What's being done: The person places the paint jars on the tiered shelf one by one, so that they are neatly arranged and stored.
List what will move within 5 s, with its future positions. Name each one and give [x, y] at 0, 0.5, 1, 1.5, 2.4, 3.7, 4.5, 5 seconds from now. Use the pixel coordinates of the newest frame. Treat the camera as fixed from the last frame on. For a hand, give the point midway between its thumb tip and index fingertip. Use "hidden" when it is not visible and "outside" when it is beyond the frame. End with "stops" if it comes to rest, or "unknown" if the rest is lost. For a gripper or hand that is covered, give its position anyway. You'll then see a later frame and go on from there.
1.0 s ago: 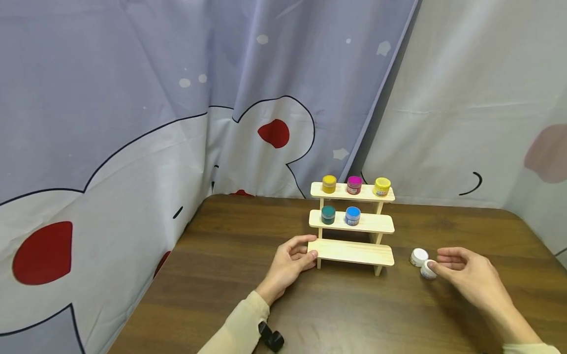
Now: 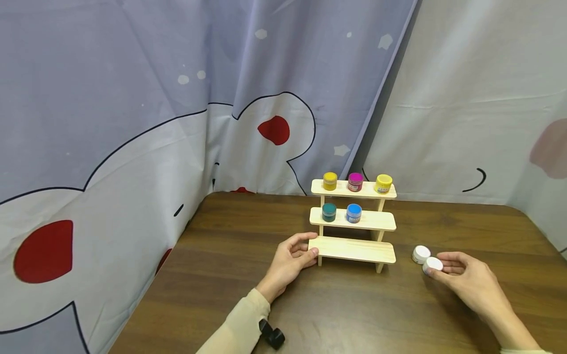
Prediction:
white paint jar: [432, 266] [432, 267] [432, 267] [433, 266] [434, 232] [389, 215] [384, 216] [383, 216]
right hand: [425, 261] [425, 263] [425, 263] [425, 262] [426, 229] [382, 213] stops

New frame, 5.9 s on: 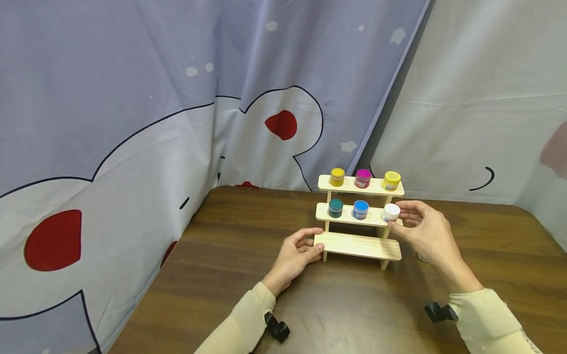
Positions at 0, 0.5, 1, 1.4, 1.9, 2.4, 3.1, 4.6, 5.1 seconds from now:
right hand: [386, 213] [386, 213] [413, 207] [424, 218] [424, 231] [423, 238] [419, 245] [420, 247] [422, 243]

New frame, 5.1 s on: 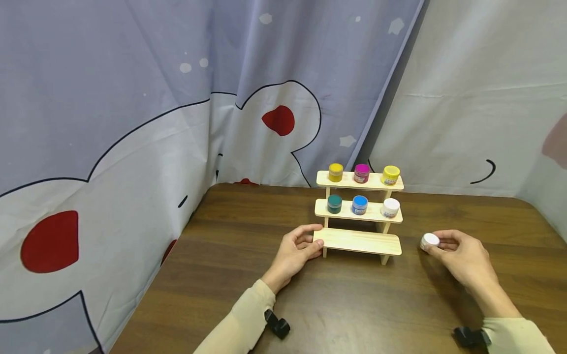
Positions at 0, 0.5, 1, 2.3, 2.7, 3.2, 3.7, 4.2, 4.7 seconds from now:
white paint jar: [430, 242] [432, 232] [429, 223] [348, 226] [338, 232] stops
right hand: [422, 238] [424, 230] [419, 221] [341, 224] [331, 228] [328, 229] [331, 232] stops

